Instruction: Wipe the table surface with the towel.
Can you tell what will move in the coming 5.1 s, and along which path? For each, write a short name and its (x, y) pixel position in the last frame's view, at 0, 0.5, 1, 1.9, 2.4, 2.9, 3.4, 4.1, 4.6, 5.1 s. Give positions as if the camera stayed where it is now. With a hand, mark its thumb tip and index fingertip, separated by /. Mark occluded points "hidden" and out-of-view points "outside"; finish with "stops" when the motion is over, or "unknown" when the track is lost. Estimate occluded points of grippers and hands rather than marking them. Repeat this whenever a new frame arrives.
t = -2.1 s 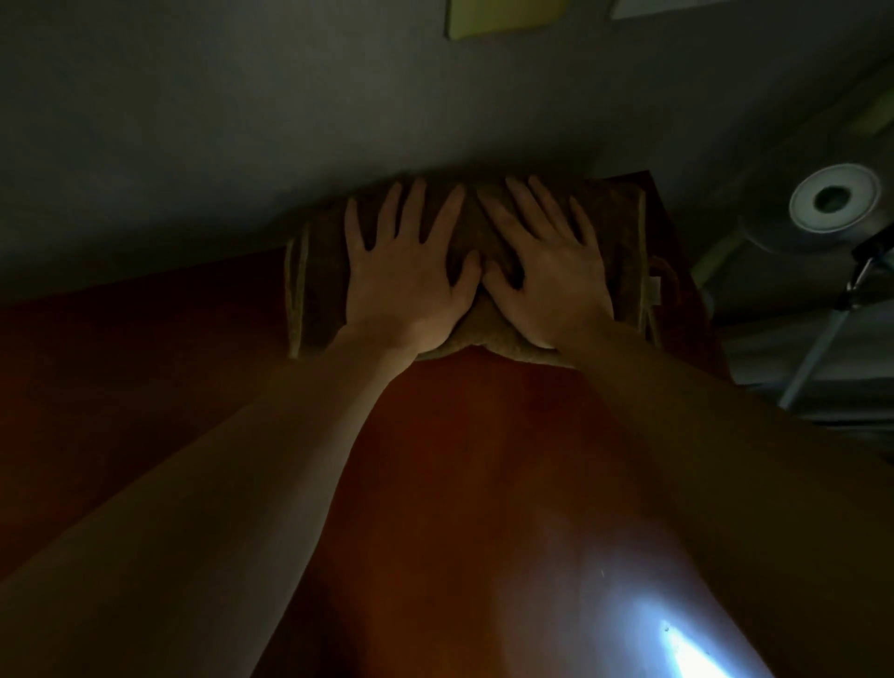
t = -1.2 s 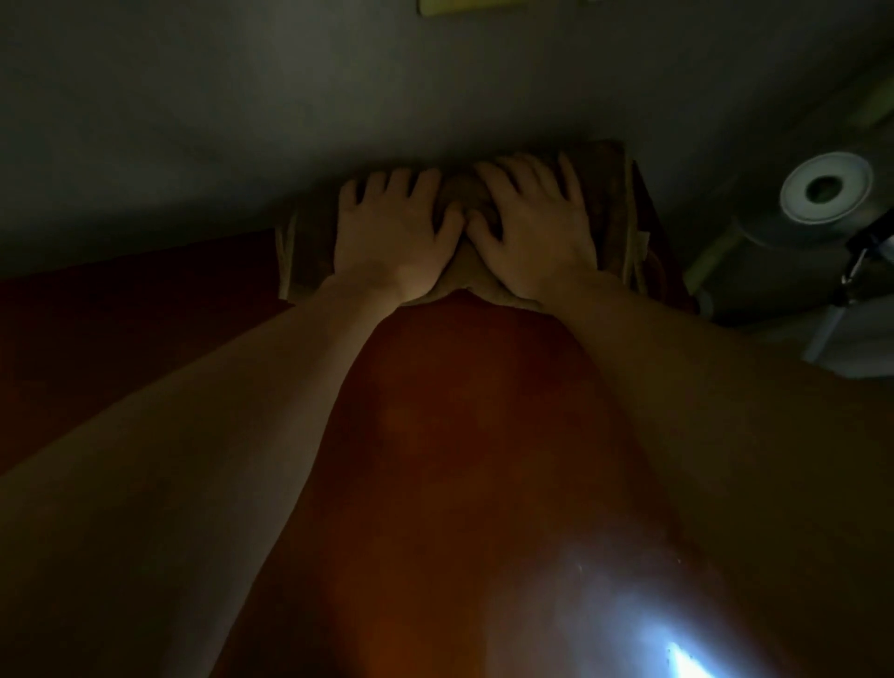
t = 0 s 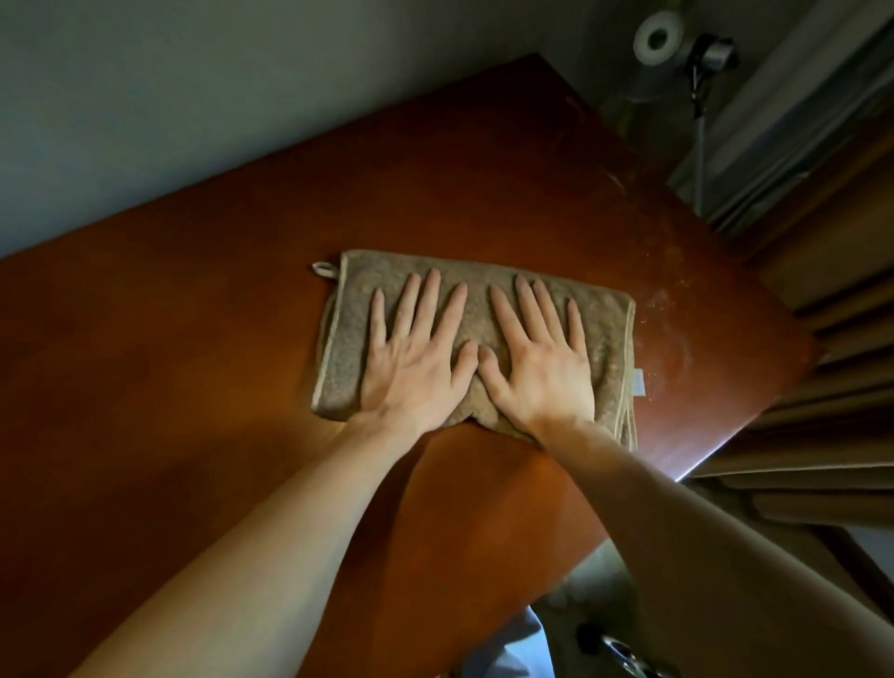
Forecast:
brown towel: (476, 347) (498, 299) (524, 187) (531, 110) (532, 103) (534, 102) (569, 175) (531, 367) (529, 448) (631, 376)
left hand: (474, 339)/(457, 280) (500, 288)/(485, 233) (525, 172)/(513, 130) (542, 83)/(532, 54) (544, 68)/(535, 43) (544, 70)/(538, 40) (576, 165)/(567, 125) (536, 361)/(536, 300) (542, 450)/(544, 382) (638, 368)/(641, 313)
right hand: (485, 343)/(502, 287) (510, 291)/(523, 240) (537, 176)/(546, 140) (552, 93)/(560, 64) (554, 74)/(556, 55) (556, 80)/(566, 59) (582, 174)/(596, 136) (546, 374)/(570, 322) (545, 463)/(583, 414) (648, 375)/(683, 331)

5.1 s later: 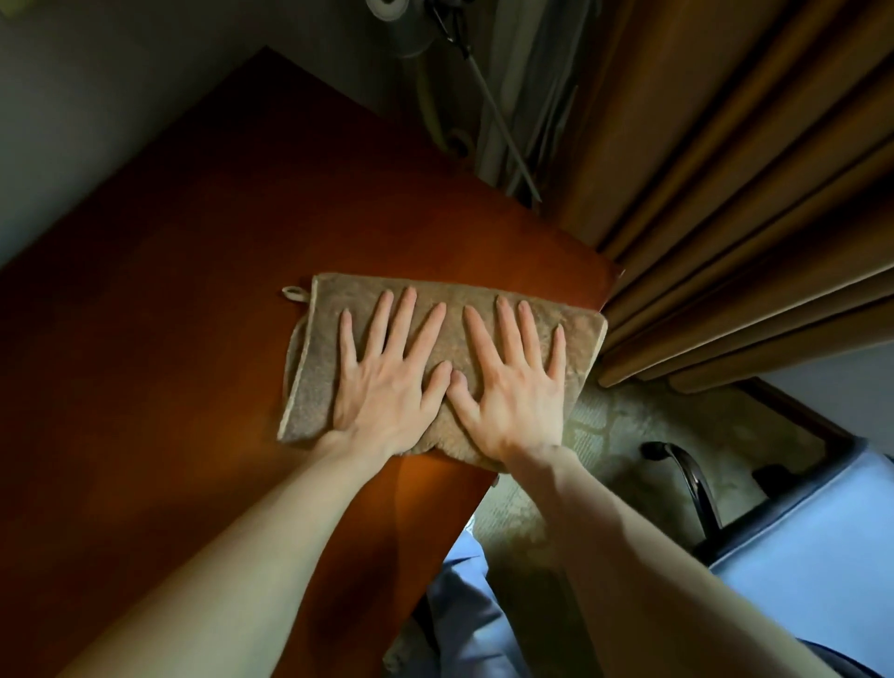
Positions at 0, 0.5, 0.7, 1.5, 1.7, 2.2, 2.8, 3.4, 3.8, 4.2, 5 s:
brown towel: (444, 370) (504, 259) (509, 240) (450, 362) (393, 465) outside outside outside outside outside outside
left hand: (446, 361)/(435, 303) (509, 250)/(504, 201) (520, 230)/(516, 181) (457, 366)/(447, 308) (400, 471)/(386, 406) outside outside outside outside outside outside
right hand: (456, 364)/(479, 306) (519, 261)/(541, 214) (528, 238)/(547, 203) (467, 371)/(484, 311) (408, 475)/(422, 403) outside outside outside outside outside outside

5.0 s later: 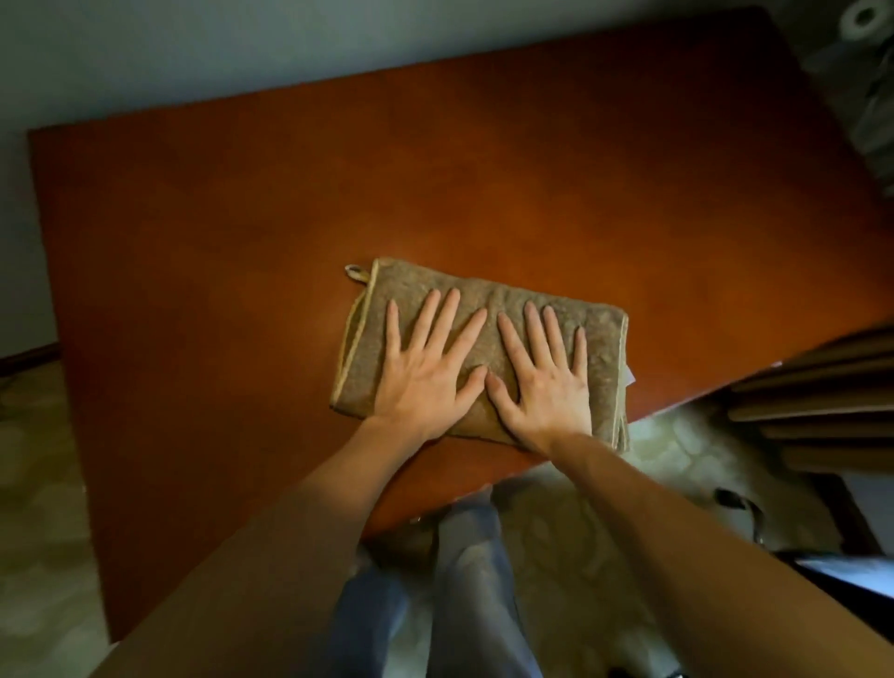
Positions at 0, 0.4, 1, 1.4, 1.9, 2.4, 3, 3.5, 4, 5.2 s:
brown towel: (483, 359) (389, 458) (257, 522) (341, 468) (580, 367) (749, 303) (887, 261) (878, 268) (801, 312) (604, 397)
left hand: (482, 368)/(477, 312) (384, 472)/(375, 407) (249, 531)/(237, 460) (339, 484)/(343, 411) (578, 385)/(575, 326) (748, 318)/(749, 267) outside outside (834, 352)/(873, 322) (630, 440)/(670, 406)
right hand: (490, 372)/(507, 316) (392, 477)/(408, 409) (256, 542)/(273, 466) (358, 493)/(373, 426) (597, 396)/(612, 345) (770, 328)/(779, 287) outside (888, 297)/(868, 292) (824, 349)/(767, 337) (607, 446)/(612, 419)

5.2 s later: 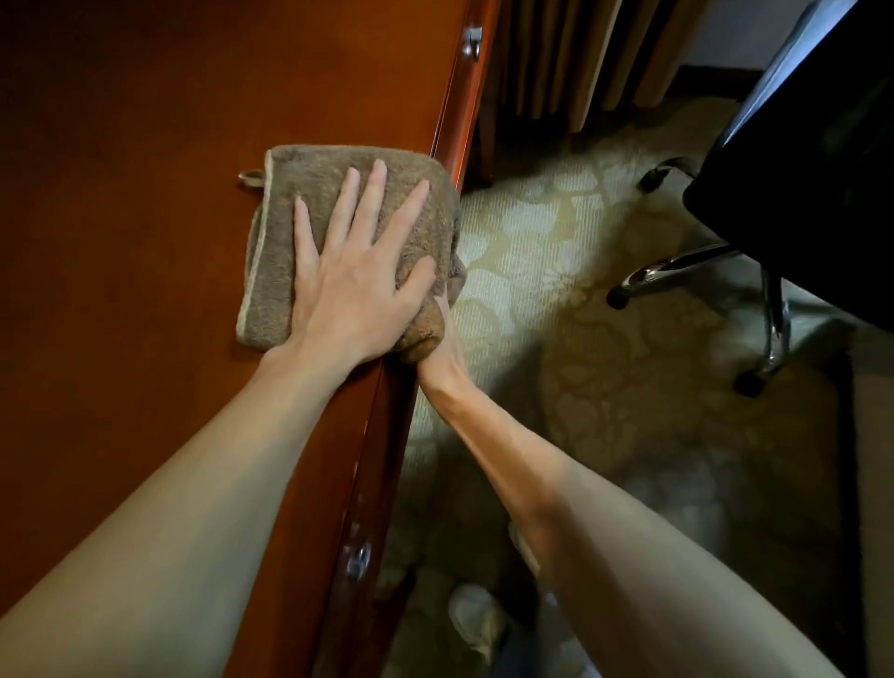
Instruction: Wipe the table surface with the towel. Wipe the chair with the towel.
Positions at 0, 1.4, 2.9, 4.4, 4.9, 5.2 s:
brown towel: (356, 252) (245, 654) outside hidden outside outside
left hand: (426, 254)/(418, 179) (303, 670)/(292, 571) outside unknown
right hand: (405, 287)/(407, 256) outside/(348, 575) outside unknown

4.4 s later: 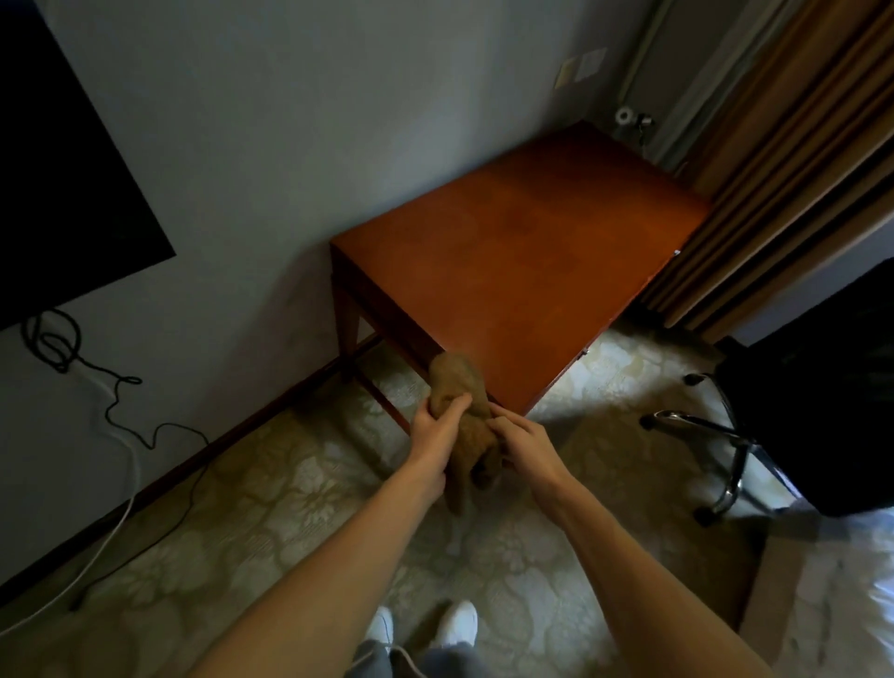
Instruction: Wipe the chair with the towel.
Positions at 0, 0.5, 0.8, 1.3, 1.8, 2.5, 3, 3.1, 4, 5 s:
brown towel: (465, 424) (392, 391) (388, 346) (413, 364) (464, 423) (448, 401) (501, 457) (527, 487) (690, 439) outside
left hand: (469, 395)/(449, 395) (382, 373)/(378, 365) (383, 342)/(370, 332) (430, 379)/(414, 363) (467, 440)/(459, 421) (463, 426)/(448, 403) (513, 480)/(516, 460) (532, 494)/(537, 474) (681, 413)/(687, 405) outside
right hand: (488, 427)/(470, 418) (452, 362)/(446, 355) (445, 344)/(427, 319) (450, 343)/(427, 318) (442, 342)/(428, 318) (451, 350)/(427, 319) (475, 371)/(456, 339) (508, 388)/(492, 352) (702, 492)/(701, 465) outside

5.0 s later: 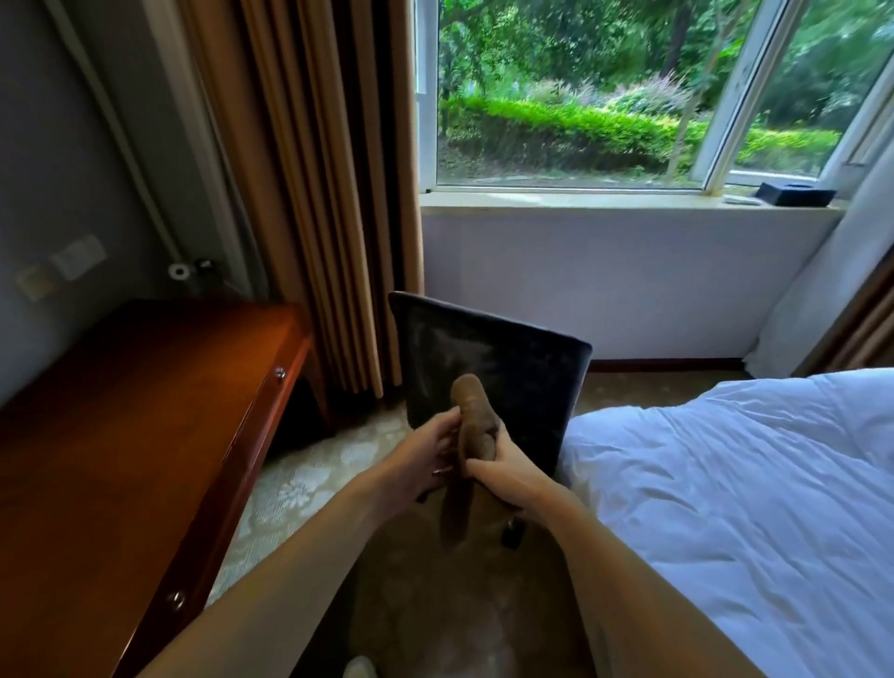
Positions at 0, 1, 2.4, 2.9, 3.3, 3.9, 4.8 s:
brown towel: (472, 445) (577, 332) (558, 341) (496, 332) (453, 316) (411, 307) (455, 302)
left hand: (462, 412)/(483, 427) (440, 297)/(450, 297) (402, 282)/(403, 291) (399, 279)/(406, 292) (398, 267)/(408, 288) (379, 272)/(403, 300) (386, 271)/(410, 288)
right hand: (457, 465)/(485, 414) (587, 332)/(608, 322) (547, 349)/(545, 320) (475, 331)/(488, 314) (425, 315)/(445, 301) (381, 311)/(398, 292) (430, 303)/(447, 292)

